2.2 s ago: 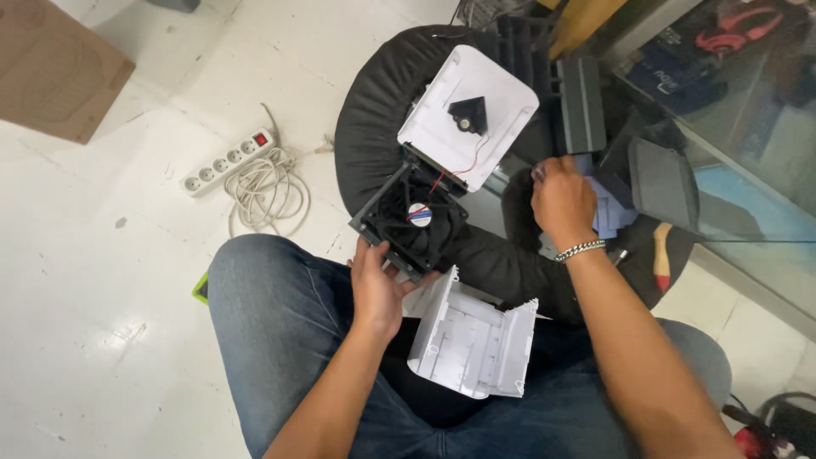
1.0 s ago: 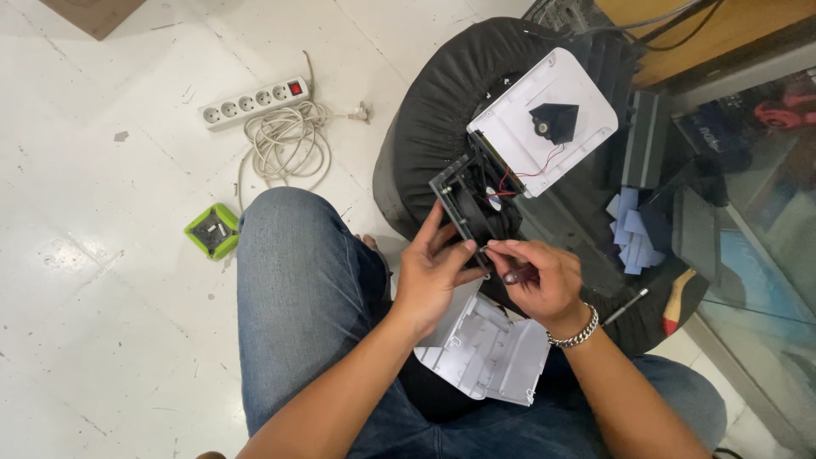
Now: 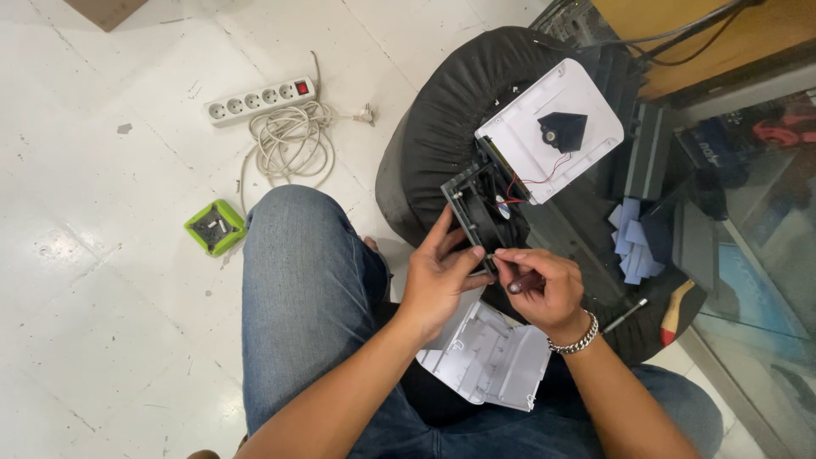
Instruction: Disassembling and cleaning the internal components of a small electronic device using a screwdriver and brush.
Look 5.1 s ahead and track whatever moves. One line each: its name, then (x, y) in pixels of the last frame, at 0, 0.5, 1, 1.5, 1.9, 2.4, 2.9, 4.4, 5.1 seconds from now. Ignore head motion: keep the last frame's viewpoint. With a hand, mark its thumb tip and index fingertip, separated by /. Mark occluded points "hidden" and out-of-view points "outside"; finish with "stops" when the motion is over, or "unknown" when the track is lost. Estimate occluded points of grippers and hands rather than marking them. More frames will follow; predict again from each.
clear and red handled screwdriver: (520, 284) (515, 277) (516, 275) (515, 269) (515, 265) (511, 262) (583, 230) (537, 228) (536, 229)
right hand: (493, 254)/(511, 255) (501, 259)/(502, 244) (496, 257)/(498, 242) (501, 260)/(492, 250) (502, 263)/(493, 251) (497, 263)/(490, 247) (612, 215)/(619, 193) (582, 214)/(580, 191) (573, 217)/(580, 199)

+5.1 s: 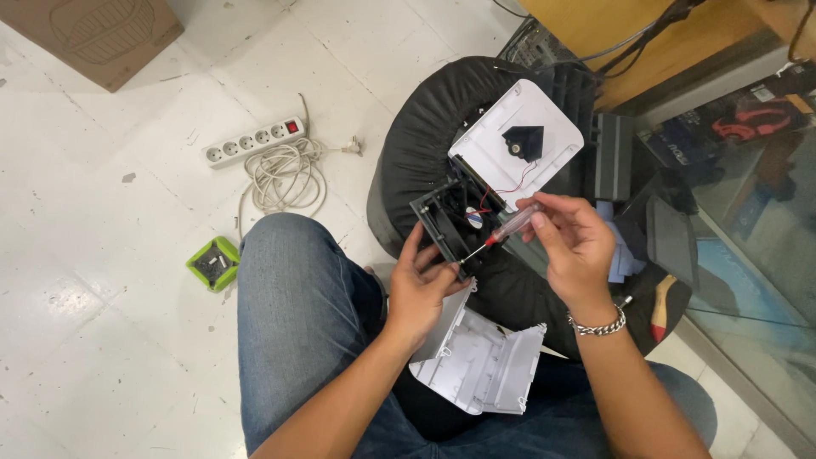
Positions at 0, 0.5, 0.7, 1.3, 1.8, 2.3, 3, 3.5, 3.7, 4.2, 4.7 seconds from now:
black cooling fan with frame: (456, 224) (457, 225) (457, 226) (455, 224) (456, 227) (449, 231) (446, 234) (442, 234) (441, 233) (444, 233) (437, 234)
clear and red handled screwdriver: (502, 231) (504, 233) (503, 235) (504, 235) (533, 226) outside (615, 294) (781, 285) (771, 284) (697, 249) (572, 281)
gray slatted grille: (671, 240) (671, 240) (671, 240) (671, 240) (671, 240) (671, 240) (671, 240) (734, 189) (718, 195) (737, 198) hidden
flat black plastic panel: (634, 223) (634, 223) (634, 223) (634, 223) (634, 223) (634, 223) (634, 223) (634, 223) (634, 223) (656, 206) (537, 244)
left hand: (457, 269)/(419, 226) (458, 268)/(421, 224) (457, 269)/(419, 225) (456, 271)/(417, 227) (449, 269)/(414, 227) (442, 254)/(411, 230) (434, 236)/(423, 228) (431, 237)/(418, 225) (431, 237)/(419, 225) (432, 237)/(422, 226) (425, 239)/(412, 228)
right hand: (534, 216)/(539, 199) (538, 215)/(540, 203) (532, 217)/(537, 201) (536, 221)/(539, 204) (576, 212)/(584, 197) (810, 256)/(810, 257) (611, 297)/(613, 299) (738, 260)/(773, 271) (742, 260)/(763, 269) (674, 242)/(680, 235) (567, 288)/(574, 287)

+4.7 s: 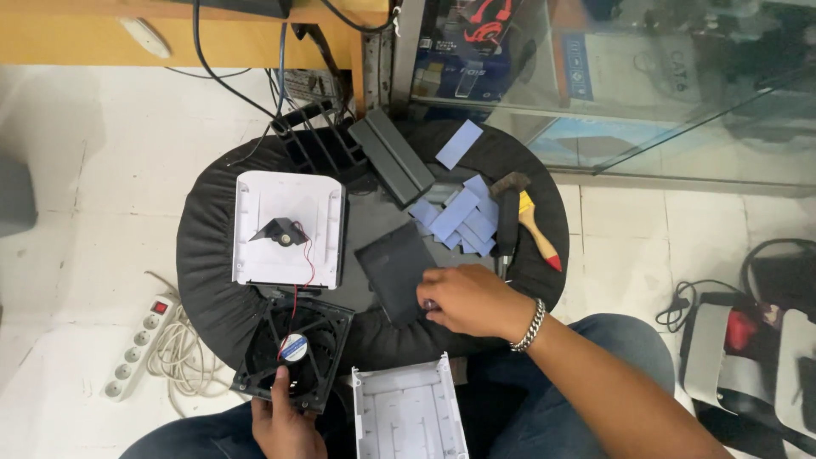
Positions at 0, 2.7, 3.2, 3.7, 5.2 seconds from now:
black cooling fan with frame: (294, 352) (280, 321) (301, 313) (306, 320) (306, 320)
clear and red handled screwdriver: (430, 305) (639, 238) (536, 270) (488, 283) (568, 211)
gray slatted grille: hidden (599, 209) (509, 187) (450, 203) (450, 203)
flat black plastic panel: (399, 272) (401, 262) (401, 262) (401, 262) (527, 160)
left hand: (281, 372)/(271, 364) (282, 342)/(260, 347) (276, 364)/(235, 350) (331, 353)/(236, 312) (452, 318)/(444, 296)
right hand: (430, 314)/(434, 309) (616, 220)/(623, 218) (547, 210)/(547, 215) (459, 282)/(467, 277) (557, 197)/(554, 199)

